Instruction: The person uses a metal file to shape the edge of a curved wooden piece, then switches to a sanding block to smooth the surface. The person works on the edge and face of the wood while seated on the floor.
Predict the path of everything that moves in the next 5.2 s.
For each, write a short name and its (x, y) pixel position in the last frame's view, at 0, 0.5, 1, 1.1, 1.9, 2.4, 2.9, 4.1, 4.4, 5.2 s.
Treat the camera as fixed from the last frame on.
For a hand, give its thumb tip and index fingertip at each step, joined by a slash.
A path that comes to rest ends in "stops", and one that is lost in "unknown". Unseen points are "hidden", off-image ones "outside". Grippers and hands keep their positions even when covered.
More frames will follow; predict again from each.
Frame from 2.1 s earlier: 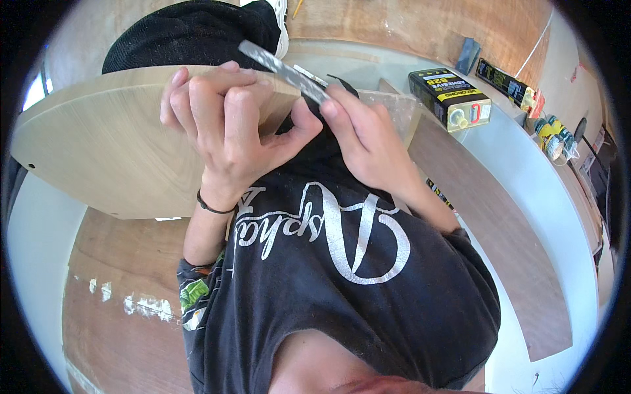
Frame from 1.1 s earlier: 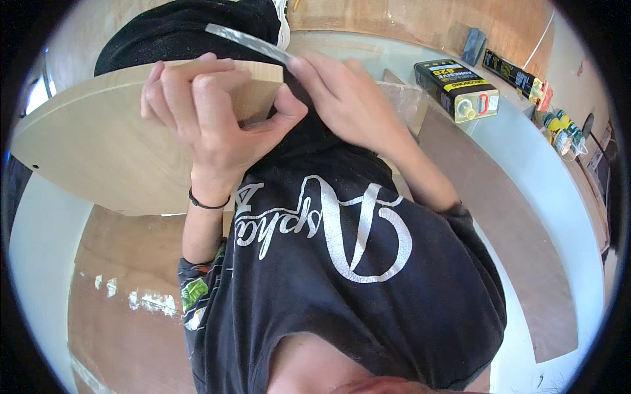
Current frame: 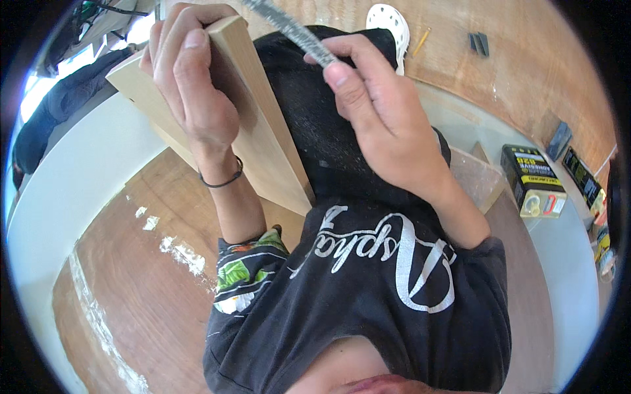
curved light wooden panel: (232, 133) (218, 131) (186, 123) (161, 124) (169, 149) (169, 149) (170, 135) (181, 146) (177, 146) (176, 148)
metal file with black and yellow handle: (325, 57) (279, 60) (291, 52) (299, 46) (318, 73) (336, 35) (465, 70) (218, 76) (219, 73) (246, 51)
left hand: (200, 38)/(225, 23) (172, 69)/(200, 45) (219, 62)/(163, 65) (229, 69)/(169, 73) (258, 86)/(205, 83) (244, 78)/(203, 67) (232, 56)/(231, 62) (119, 47)/(117, 44) (114, 50)/(111, 46) (123, 46)/(125, 39)
right hand: (339, 64)/(319, 65) (278, 69)/(268, 71) (287, 59)/(280, 64) (292, 56)/(295, 60) (308, 100)/(329, 96) (338, 55)/(356, 53) (454, 61)/(457, 56) (228, 93)/(231, 94) (228, 89)/(240, 95) (240, 77)/(248, 87)

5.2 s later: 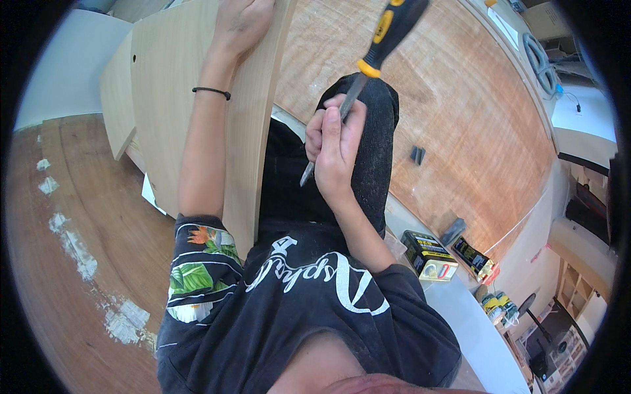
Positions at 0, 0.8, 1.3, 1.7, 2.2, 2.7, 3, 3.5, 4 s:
curved light wooden panel: (184, 108) (183, 112) (183, 112) (182, 112) (185, 109) (197, 104) (194, 104) (227, 81) (230, 100)
metal file with black and yellow handle: (353, 94) (310, 84) (316, 82) (357, 88) (364, 86) (376, 111) (410, 114) (408, 140) (365, 112)
left hand: outside outside outside outside (275, 6)/(281, 2) (278, 25)/(287, 17) (264, 36)/(276, 30) (307, 93)/(303, 73) (317, 85)/(312, 65)
right hand: (337, 105)/(319, 112) (316, 98)/(302, 116) (325, 98)/(309, 117) (335, 95)/(309, 115) (354, 101)/(331, 122) (361, 123)/(345, 144) (400, 131)/(379, 138) (399, 148)/(389, 139) (366, 118)/(352, 138)

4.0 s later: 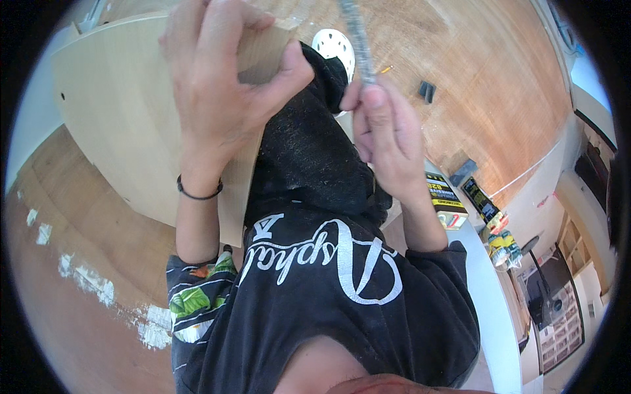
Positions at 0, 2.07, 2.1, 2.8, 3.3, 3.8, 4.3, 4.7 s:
curved light wooden panel: (153, 123) (159, 135) (159, 135) (162, 122) (161, 129) (166, 113) stops
metal file with black and yellow handle: (368, 77) (347, 93) (345, 88) (344, 123) (333, 82) (394, 115) (339, 118) (341, 122)
left hand: (285, 45)/(268, 20) (287, 56)/(282, 39) (289, 55)/(284, 38) (286, 84)/(289, 65) (281, 81)/(282, 61) (282, 84)/(283, 65) (287, 82)/(289, 61) (289, 85)/(293, 62)
right hand: (371, 90)/(350, 113) (339, 102)/(337, 120) (336, 97)/(337, 114) (343, 133)/(338, 149) (327, 102)/(330, 111) (393, 119)/(375, 89) (338, 128)/(328, 122) (330, 133)/(331, 134)

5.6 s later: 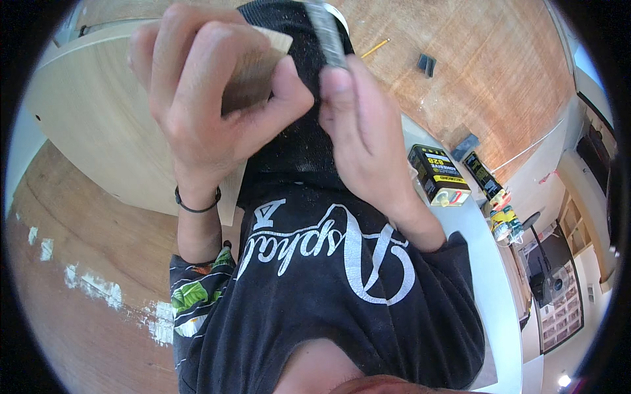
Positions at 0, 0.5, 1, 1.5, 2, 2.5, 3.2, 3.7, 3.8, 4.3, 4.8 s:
curved light wooden panel: (138, 123) (138, 127) (137, 139) (141, 143) (142, 151) (142, 163) (149, 158) (148, 158) (149, 149) (151, 144) (156, 145)
metal file with black and yellow handle: (336, 63) (339, 104) (338, 63) (337, 80) (335, 84) (337, 68) (337, 79) (323, 85) (321, 80) (306, 61) (305, 89)
left hand: (270, 65)/(268, 45) (272, 67)/(266, 45) (275, 65)/(269, 47) (279, 69)/(277, 46) (286, 53)/(269, 47) (286, 54)/(264, 55) (278, 54)/(251, 48) (281, 66)/(245, 51) (269, 61)/(248, 54) (260, 55)/(250, 43) (255, 55)/(242, 40)
right hand: (327, 78)/(329, 91) (332, 118)/(336, 121) (327, 69)/(319, 65) (327, 96)/(322, 114) (326, 101)/(306, 106) (339, 83)/(310, 101) (327, 93)/(307, 112) (320, 99)/(303, 118) (308, 91)/(306, 109) (297, 80)/(305, 99) (300, 104)/(304, 121)

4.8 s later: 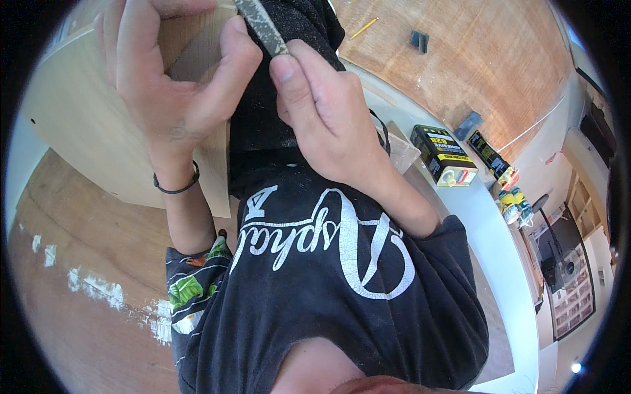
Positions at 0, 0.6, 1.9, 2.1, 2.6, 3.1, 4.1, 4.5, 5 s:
curved light wooden panel: (128, 116) (125, 113) (116, 94) (118, 92) (117, 100) (120, 97) (116, 111) stops
metal file with black and yellow handle: (277, 49) (296, 45) (328, 65) (319, 57) (299, 27) (318, 46) outside (291, 19) (292, 39)
left hand: (223, 23)/(206, 7) (237, 26)/(222, 6) (252, 36)/(233, 14) (250, 39)/(234, 16) (247, 34)/(235, 12) (247, 37)/(235, 10) (244, 34)/(232, 12) (247, 31)/(235, 12) (235, 35)/(224, 16)
right hand: (271, 62)/(281, 84) (294, 60)/(306, 84) (325, 74)/(330, 102) (308, 67)/(326, 82) (300, 37)/(298, 51) (325, 53)/(320, 98) (264, 7)/(283, 54) (293, 32)/(302, 68) (290, 40)/(304, 85)

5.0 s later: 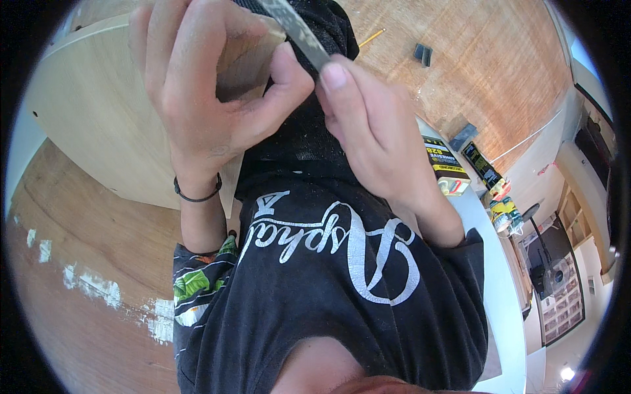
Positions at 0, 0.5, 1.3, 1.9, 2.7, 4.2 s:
metal file with black and yellow handle: (321, 61) (335, 71) (329, 80) (344, 69) (292, 19) (313, 42)
left hand: (266, 50)/(263, 32) (263, 55)/(256, 34) (262, 55)/(259, 34) (266, 54)/(258, 33) (273, 48)/(205, 36) (280, 49)/(209, 37)
right hand: (323, 64)/(325, 104) (345, 74)/(339, 113) (338, 90)/(337, 121) (352, 76)/(344, 114) (303, 29)/(315, 66) (317, 49)/(328, 73)

